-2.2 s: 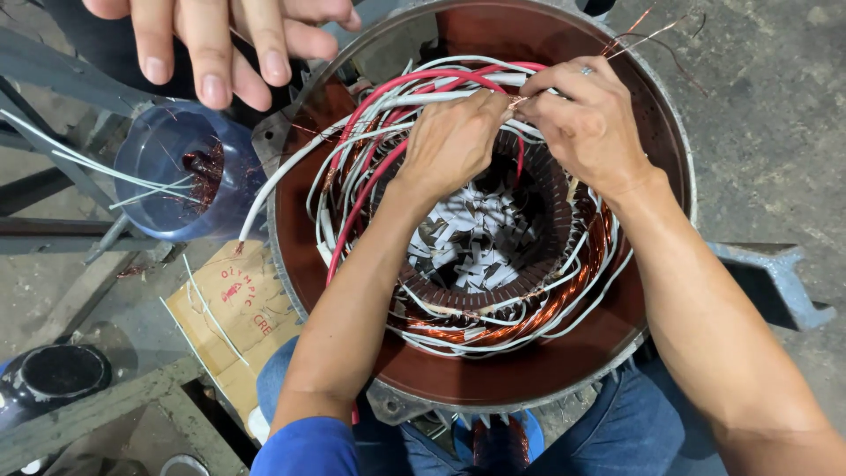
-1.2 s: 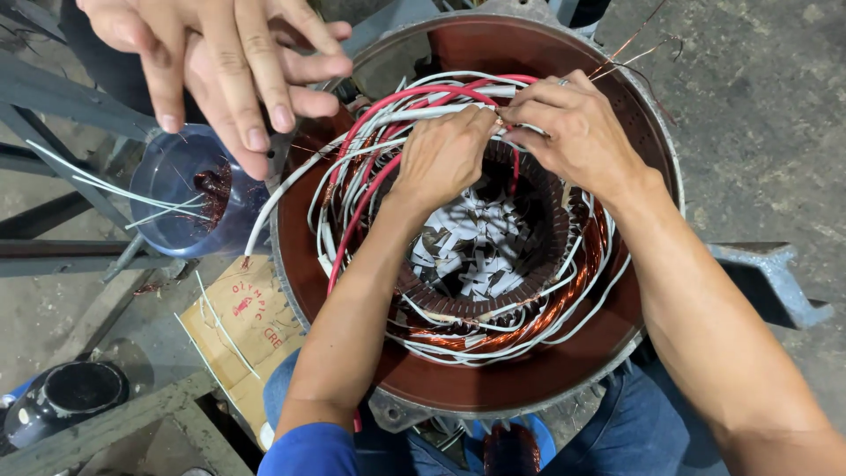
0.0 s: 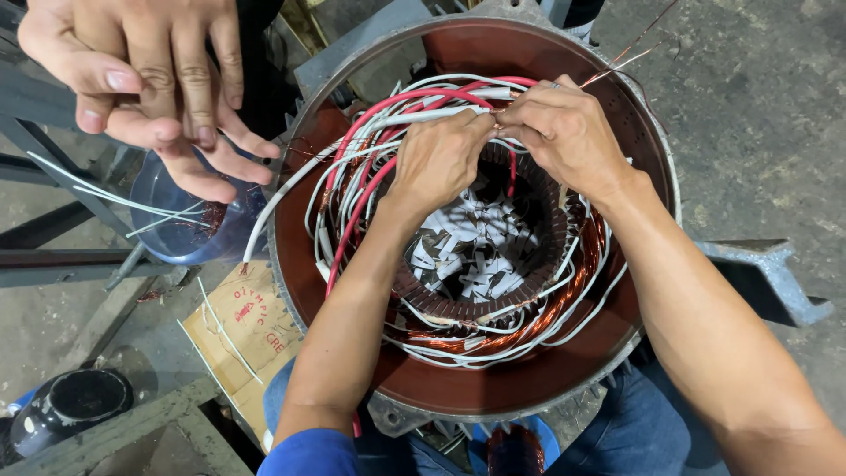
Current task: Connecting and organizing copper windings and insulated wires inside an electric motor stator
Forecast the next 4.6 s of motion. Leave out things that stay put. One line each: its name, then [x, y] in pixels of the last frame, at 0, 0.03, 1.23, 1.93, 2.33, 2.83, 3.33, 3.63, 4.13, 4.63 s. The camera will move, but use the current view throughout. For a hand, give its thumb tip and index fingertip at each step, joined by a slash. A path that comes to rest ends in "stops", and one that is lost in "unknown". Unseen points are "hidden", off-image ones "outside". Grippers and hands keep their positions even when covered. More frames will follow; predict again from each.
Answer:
thin copper binding wire: [615, 67] [614, 68] [614, 74] [607, 76] [605, 119] [586, 135] [527, 134] [527, 136] hidden hidden
left hand: [491, 129]/[481, 133] [491, 129]/[481, 132] [493, 129]/[485, 130] [492, 127]/[478, 135] [489, 126]/[475, 135] [495, 130]/[475, 146] [490, 134]/[492, 135] [492, 132]/[493, 138] [489, 126]/[488, 140] [492, 128]/[488, 150]
right hand: [502, 127]/[499, 121] [502, 126]/[499, 119] [521, 130]/[502, 100] [701, 62]/[693, 64] [657, 100]/[654, 71] [643, 143]/[680, 66] [538, 140]/[535, 140] [539, 151]/[529, 154] [497, 154]/[484, 165] [486, 148]/[475, 156]

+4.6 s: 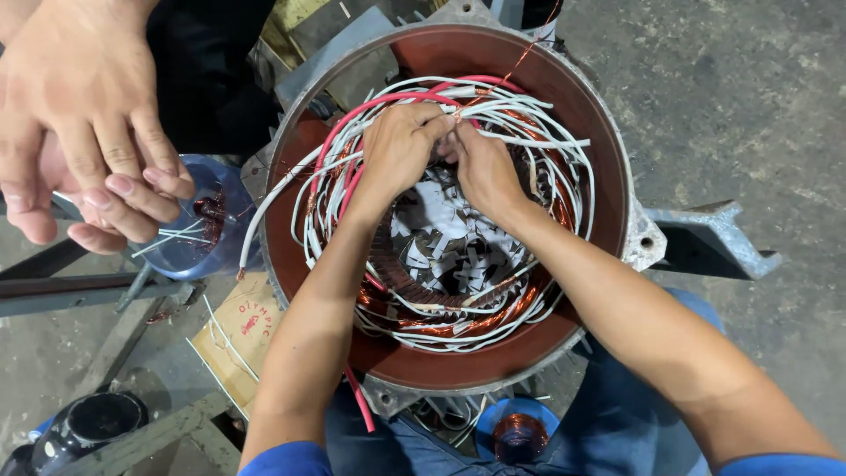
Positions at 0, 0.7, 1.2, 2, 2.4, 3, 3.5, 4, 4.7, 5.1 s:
bundle of white-sleeved copper lead wires: [459, 115] [462, 126] [462, 139] [457, 133] [460, 147] [464, 146] [459, 133] [466, 139] [463, 136] [463, 145]
thin copper binding wire: hidden hidden [451, 132] [450, 159] [457, 173] [476, 171] [468, 155] hidden hidden hidden
left hand: [451, 122]/[450, 142] [455, 131]/[448, 154] [455, 145]/[442, 170] [444, 149]/[455, 149] [453, 149]/[455, 166] [456, 142]/[464, 159] [449, 135]/[449, 159] [453, 136]/[457, 157] [457, 139]/[464, 157] [456, 152]/[459, 167]
right hand: [453, 142]/[444, 151] [493, 186]/[500, 195] [411, 122]/[415, 129] [460, 191]/[452, 212] [454, 245]/[445, 242] [471, 226]/[454, 225] [470, 166]/[474, 146] [490, 170]/[471, 159] [474, 183]/[482, 165] [450, 126]/[465, 129]

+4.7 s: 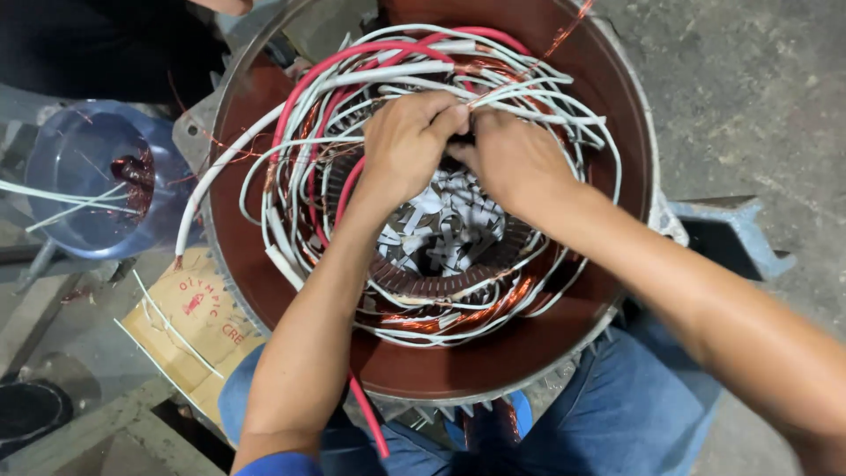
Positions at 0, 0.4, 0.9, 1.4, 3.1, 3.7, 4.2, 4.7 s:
thin copper binding wire: hidden hidden hidden [463, 116] hidden hidden [463, 89] [471, 138]
left hand: [467, 109]/[470, 131] [462, 124]/[461, 143] [460, 108]/[459, 131] [468, 121]/[459, 142] [455, 112]/[467, 131] [463, 121]/[472, 140] [464, 113]/[473, 128] [450, 110]/[452, 138]
right hand: [475, 161]/[482, 140] [453, 90]/[470, 95] [426, 14]/[424, 18] [440, 28]/[422, 46] [429, 148]/[410, 124] [448, 74]/[471, 88] [436, 45]/outside [470, 189]/[456, 205]

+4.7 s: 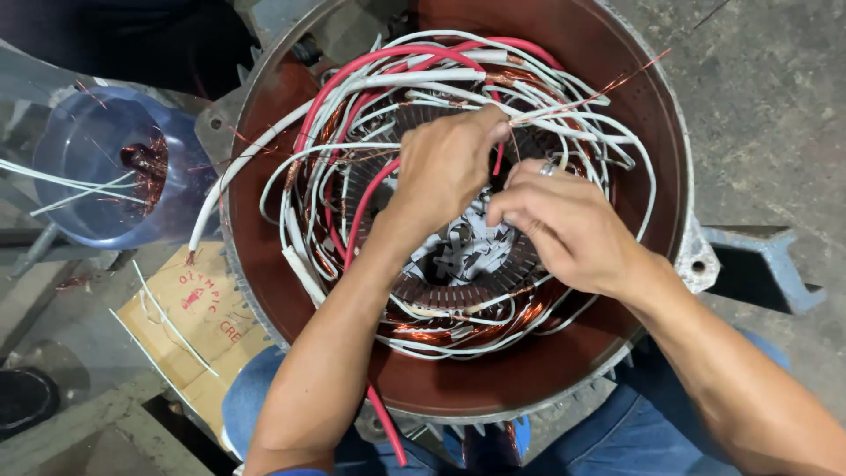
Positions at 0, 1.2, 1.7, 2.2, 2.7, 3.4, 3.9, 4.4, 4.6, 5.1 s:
thin copper binding wire: [517, 151] [507, 178] [512, 145] [519, 103] [512, 146] [513, 141] [506, 124] hidden hidden hidden
left hand: [488, 119]/[487, 148] [516, 131]/[496, 138] [519, 126]/[496, 137] [506, 135]/[497, 137] [487, 127]/[501, 121] [500, 132]/[509, 127] [494, 118]/[497, 122] [498, 118]/[498, 142] [495, 118]/[493, 141] [509, 122]/[497, 114]
right hand: [511, 203]/[494, 219] [586, 99]/[545, 118] [492, 83]/[500, 98] [503, 44]/[489, 35] [515, 212]/[466, 233] [504, 162]/[491, 174] [522, 157]/[507, 149] [510, 130]/[511, 121] [494, 113]/[491, 75] [570, 144]/[585, 152]

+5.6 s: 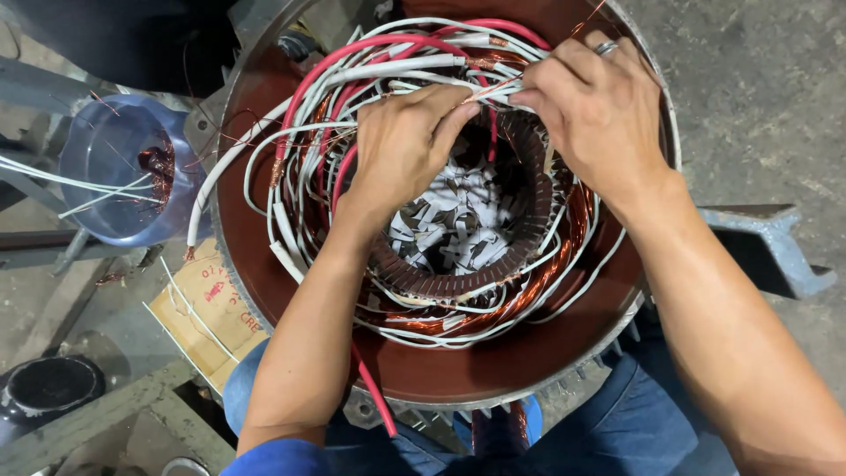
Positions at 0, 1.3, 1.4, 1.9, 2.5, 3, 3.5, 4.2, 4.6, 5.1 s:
bundle of white-sleeved copper lead wires: [478, 95] [487, 120] [487, 121] [476, 113] [471, 89] [475, 103] [473, 97] [486, 105] [486, 104] [494, 119]
thin copper binding wire: hidden hidden hidden [470, 106] [463, 122] [475, 132] [481, 133] hidden hidden hidden
left hand: [476, 108]/[472, 99] [487, 119]/[458, 133] [487, 122]/[460, 134] [470, 121]/[459, 128] [460, 103]/[459, 87] [467, 109]/[469, 100] [485, 112]/[475, 111] [487, 113]/[470, 113] [483, 111]/[466, 119] [476, 124]/[470, 131]
right hand: [509, 86]/[539, 83] [484, 79]/[483, 81] [484, 88]/[463, 77] [469, 74]/[495, 74] [483, 150]/[468, 163] [477, 185]/[450, 185] [573, 137]/[505, 114] [507, 88]/[503, 94] [508, 88]/[490, 67] [505, 90]/[459, 79]

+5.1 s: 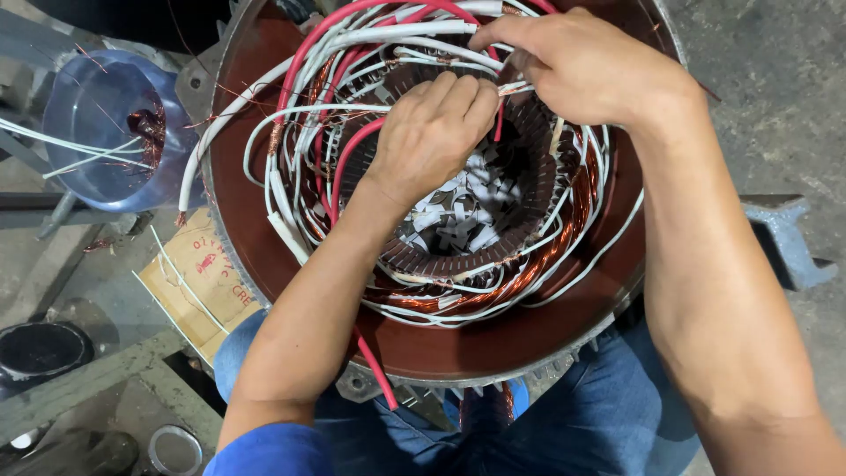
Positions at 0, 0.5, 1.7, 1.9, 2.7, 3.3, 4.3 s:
bundle of white-sleeved copper lead wires: [505, 90] [494, 82] [422, 56] [446, 34] [429, 81] [444, 92] [442, 86]
thin copper binding wire: hidden [485, 69] hidden hidden [435, 100] hidden hidden
left hand: [486, 94]/[479, 101] [492, 97]/[473, 94] [402, 26]/outside [431, 43]/[443, 20] [418, 91]/[410, 123] [435, 114]/[432, 118] [438, 99]/[420, 99]
right hand: [518, 58]/[470, 45] [478, 43]/[452, 28] [537, 103]/[537, 88] [513, 35]/[491, 59] [443, 123]/[431, 135] [461, 129]/[458, 141] [473, 73]/[505, 81]

